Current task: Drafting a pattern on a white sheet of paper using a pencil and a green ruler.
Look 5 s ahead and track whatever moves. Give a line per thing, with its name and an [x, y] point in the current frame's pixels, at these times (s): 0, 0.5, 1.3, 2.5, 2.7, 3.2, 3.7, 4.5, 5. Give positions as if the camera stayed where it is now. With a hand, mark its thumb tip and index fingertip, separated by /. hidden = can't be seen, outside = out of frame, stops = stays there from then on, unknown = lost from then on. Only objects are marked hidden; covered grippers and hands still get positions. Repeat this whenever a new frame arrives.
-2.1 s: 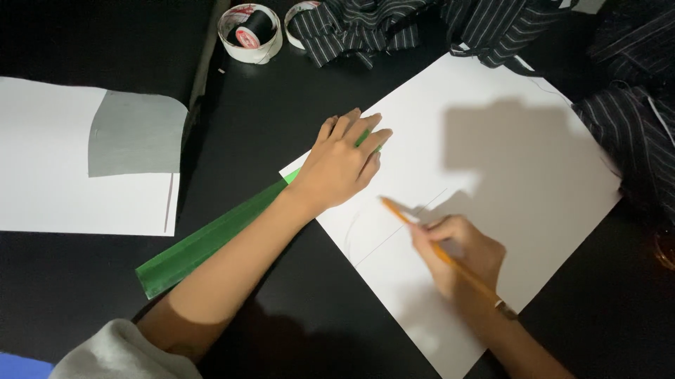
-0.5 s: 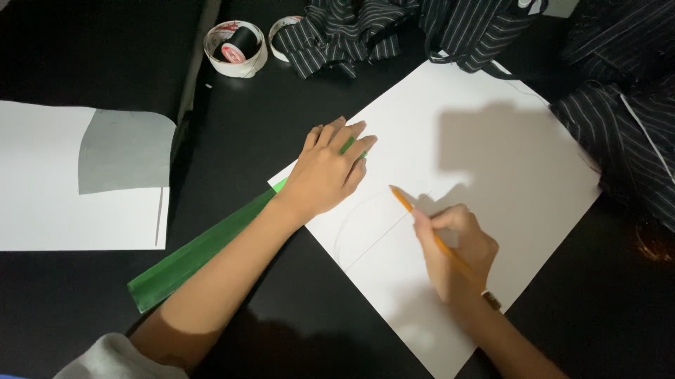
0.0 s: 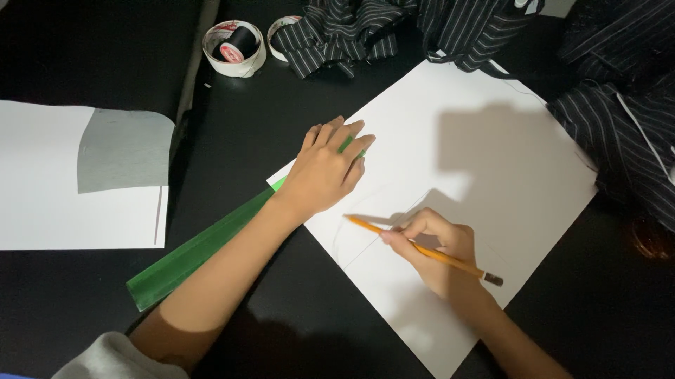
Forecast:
orange pencil: [423, 248] [425, 248] [421, 242] [421, 254] [444, 243] [438, 251] [424, 257] stops
right hand: [382, 237]/[402, 243] [386, 243]/[402, 255] [387, 235]/[401, 242] [380, 251]/[397, 251] [407, 215]/[425, 232] [404, 223]/[420, 232] [395, 228]/[410, 242] [412, 216]/[418, 237] [408, 217]/[418, 242]

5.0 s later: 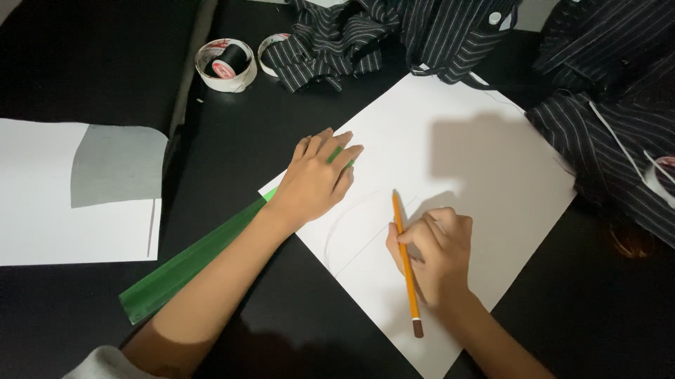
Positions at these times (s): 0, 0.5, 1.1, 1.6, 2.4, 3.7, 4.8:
orange pencil: [407, 263] [405, 261] [418, 253] [411, 254] [407, 256] [409, 256] [399, 207]
right hand: [395, 223]/[405, 247] [408, 219]/[410, 243] [385, 229]/[400, 232] [368, 244]/[379, 240] [369, 265]/[376, 254] [372, 271]/[378, 261] [351, 204]/[369, 216]

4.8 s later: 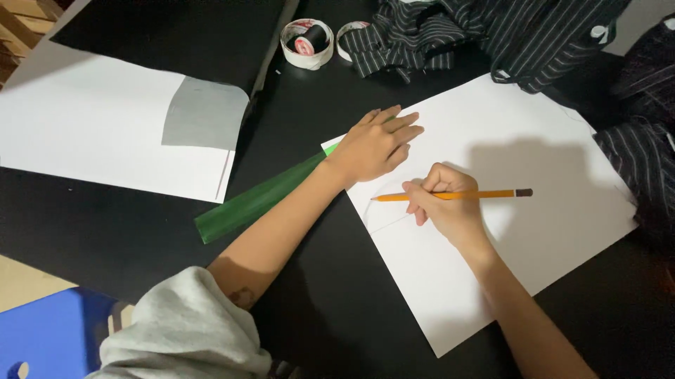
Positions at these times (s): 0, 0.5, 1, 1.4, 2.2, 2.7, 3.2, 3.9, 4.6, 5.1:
orange pencil: [452, 196] [446, 200] [442, 204] [447, 205] [458, 209] [495, 224] [457, 231] [527, 188] [504, 215] [482, 137]
white sheet of paper with pencil lines: [477, 195] [477, 195] [477, 195] [477, 195] [477, 195] [477, 195] [477, 195] [474, 192] [458, 202] [459, 200]
green ruler: [301, 173] [301, 173] [301, 173] [301, 173] [301, 173] [301, 173] [301, 173] [298, 171] [281, 163] [280, 158]
left hand: [406, 146]/[418, 131] [405, 145]/[418, 131] [404, 146]/[416, 132] [406, 146]/[418, 131] [406, 145]/[419, 130] [407, 145]/[416, 131] [408, 144]/[417, 131] [405, 140]/[416, 131] [385, 132]/[394, 124] [387, 133]/[393, 124]
right hand: [406, 185]/[421, 199] [399, 195]/[415, 208] [398, 207]/[415, 218] [397, 195]/[414, 208] [413, 184]/[427, 202] [459, 197]/[464, 200] [432, 204]/[441, 203] [479, 158]/[479, 147] [429, 189]/[431, 185] [415, 143]/[430, 154]

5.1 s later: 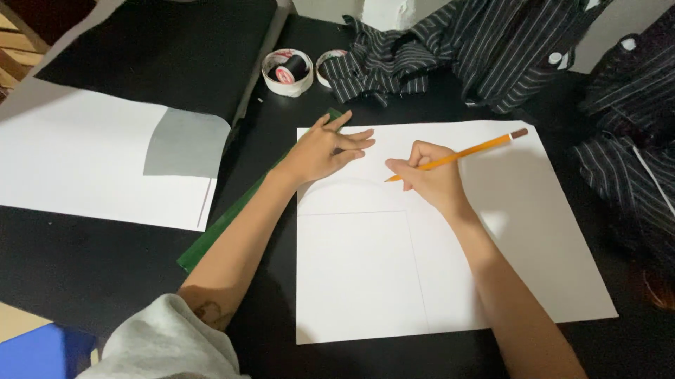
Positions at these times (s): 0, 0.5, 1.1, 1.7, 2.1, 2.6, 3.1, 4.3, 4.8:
right hand: [393, 164]/[408, 175] [402, 172]/[411, 179] [409, 175]/[420, 184] [411, 181]/[423, 188] [414, 181]/[424, 188] [414, 185]/[424, 192] [414, 187]/[426, 193] [414, 182]/[427, 190] [404, 173]/[417, 183]

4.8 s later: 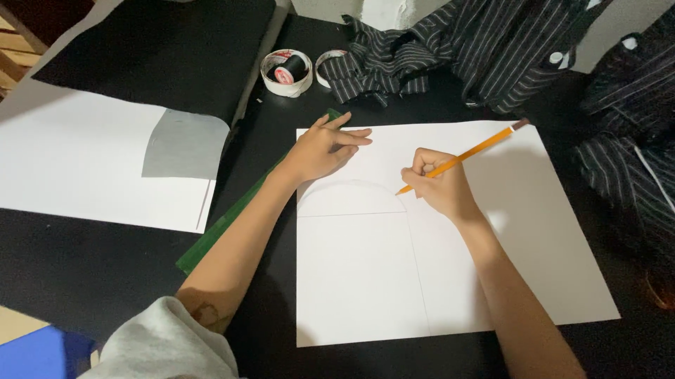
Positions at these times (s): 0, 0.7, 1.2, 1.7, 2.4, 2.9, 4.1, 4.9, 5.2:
orange pencil: [462, 158] [516, 196] [454, 311] [432, 315] [445, 312] [447, 305] [445, 304] [431, 320] [437, 316]
white sheet of paper with pencil lines: [440, 220] [482, 262] [478, 260] [482, 254] stops
green ruler: [260, 185] [261, 215] [259, 222] stops
left hand: [356, 149]/[371, 143] [378, 212]/[391, 196] [379, 215]/[397, 191] stops
right hand: [404, 173]/[417, 184] [466, 173]/[460, 168] [414, 285]/[410, 279] [399, 298]/[400, 292] [420, 279]/[421, 278] [424, 278]/[426, 275] [416, 281]/[418, 277] [396, 307]/[403, 303] [403, 295]/[406, 291]

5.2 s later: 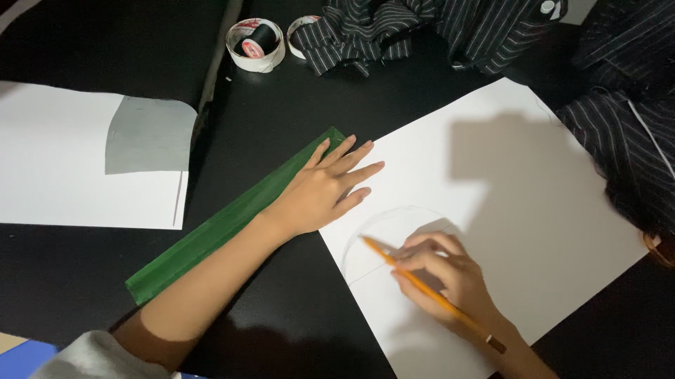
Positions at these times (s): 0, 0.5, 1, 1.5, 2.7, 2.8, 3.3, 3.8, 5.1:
orange pencil: [432, 294] [446, 281] [462, 277] [454, 278] [423, 300] [423, 303] [439, 287] [499, 266] [498, 216]
white sheet of paper with pencil lines: [477, 226] [477, 226] [477, 226] [477, 226] [477, 226] [477, 226] [477, 226] [477, 226] [473, 199]
green ruler: [239, 213] [239, 213] [239, 213] [239, 213] [239, 213] [239, 213] [239, 213] [239, 213] [234, 194]
left hand: [367, 194]/[382, 165] [367, 193]/[381, 164] [367, 193]/[381, 164] [366, 194]/[381, 165] [366, 193]/[381, 164] [366, 194]/[381, 165] [366, 193]/[380, 164] [365, 192]/[380, 164] [328, 159]/[354, 136]
right hand: [396, 276]/[399, 271] [419, 257]/[418, 255] [431, 251]/[435, 246] [424, 252]/[428, 248] [386, 287]/[391, 280] [386, 290]/[390, 284] [412, 256]/[416, 256] [469, 242]/[468, 239] [498, 210]/[478, 211]

